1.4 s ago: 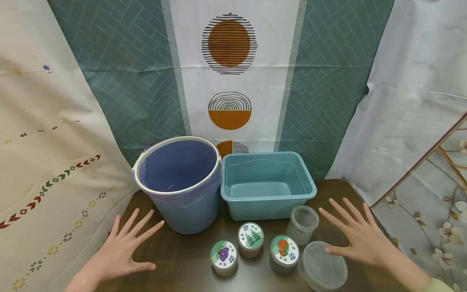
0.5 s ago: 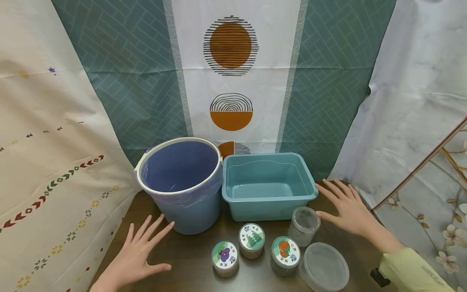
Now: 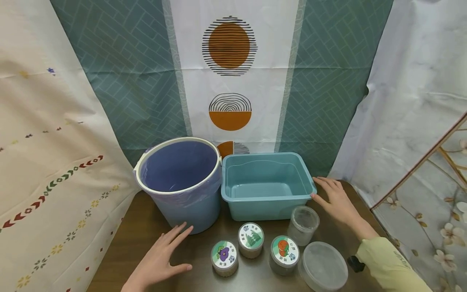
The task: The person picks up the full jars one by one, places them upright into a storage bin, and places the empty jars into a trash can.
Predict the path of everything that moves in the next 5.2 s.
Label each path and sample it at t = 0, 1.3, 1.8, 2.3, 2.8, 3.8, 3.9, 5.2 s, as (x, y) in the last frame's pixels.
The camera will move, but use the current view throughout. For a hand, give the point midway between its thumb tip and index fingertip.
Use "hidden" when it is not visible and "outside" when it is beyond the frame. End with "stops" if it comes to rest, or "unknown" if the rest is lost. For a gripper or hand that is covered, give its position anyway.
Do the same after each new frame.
small jar with purple-picture lid: (224, 258) (224, 258) (225, 257) (225, 257) (223, 250) (242, 192) (246, 186) (287, 166)
left hand: (190, 247) (223, 257) (223, 255) (224, 255) (222, 248) (242, 190) (246, 183) (286, 164)

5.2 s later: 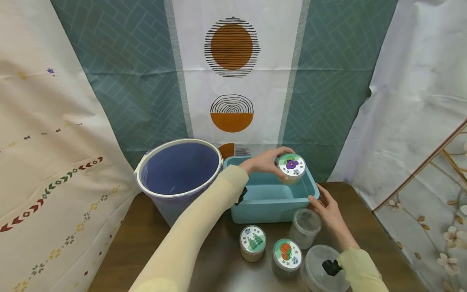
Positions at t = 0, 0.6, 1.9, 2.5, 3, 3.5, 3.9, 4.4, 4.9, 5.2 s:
small jar with purple-picture lid: (290, 169) (288, 171) (274, 197) stops
left hand: (289, 167) (286, 168) (284, 174) (278, 174) (274, 191) (258, 207) (249, 216) (245, 225) (247, 232) (248, 237)

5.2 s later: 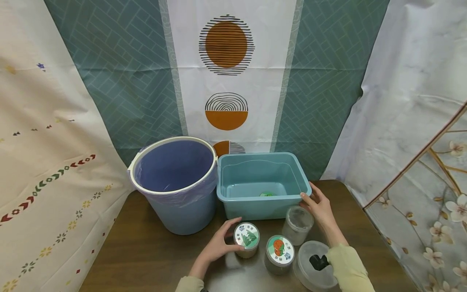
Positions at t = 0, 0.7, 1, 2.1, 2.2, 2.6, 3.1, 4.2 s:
small jar with green-picture lid: (247, 240) (246, 240) (246, 240) (246, 240) (246, 240) (247, 240) (246, 240) (246, 218)
left hand: (242, 234) (243, 237) (244, 237) (245, 238) (245, 238) (245, 238) (245, 238) (243, 215)

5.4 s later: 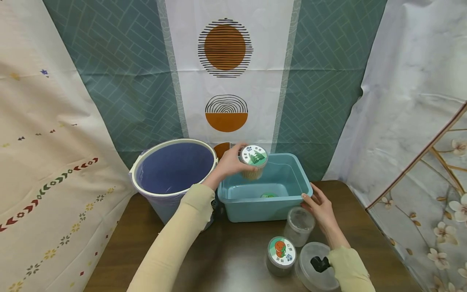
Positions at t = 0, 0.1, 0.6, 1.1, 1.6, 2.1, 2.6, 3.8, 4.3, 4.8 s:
small jar with green-picture lid: (253, 161) (254, 160) (253, 159) (253, 166) (251, 171) (250, 172) (252, 187) (243, 192) stops
left hand: (251, 157) (252, 156) (251, 155) (251, 163) (248, 166) (248, 168) (250, 166) (246, 164) (222, 170) (188, 179)

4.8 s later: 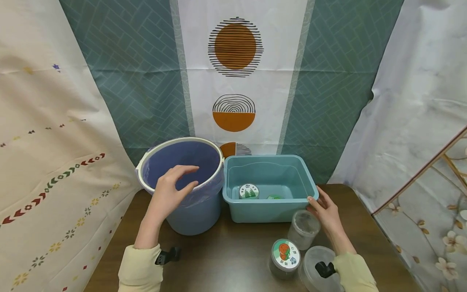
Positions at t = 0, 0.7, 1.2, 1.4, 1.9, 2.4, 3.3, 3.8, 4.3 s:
left hand: (195, 177) (170, 192) (166, 197) stops
right hand: (311, 191) (311, 191) (311, 191) (312, 191) (312, 191) (312, 191) (325, 220) (323, 255) (318, 264)

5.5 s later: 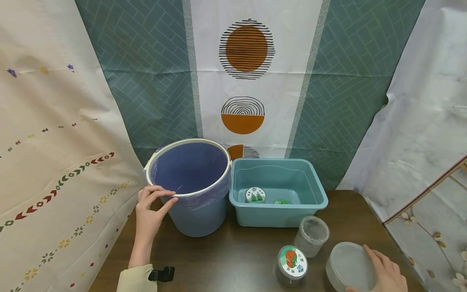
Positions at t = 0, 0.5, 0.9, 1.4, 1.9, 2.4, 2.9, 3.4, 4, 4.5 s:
wide empty clear plastic jar: (351, 268) (354, 245) (339, 217) (308, 196) (277, 171) (247, 153) (218, 152) (203, 157) (195, 162) (191, 161)
right hand: (355, 263) (356, 238) (339, 213) (309, 191) (278, 166) (248, 147) (219, 145) (202, 150) (194, 155) (190, 154)

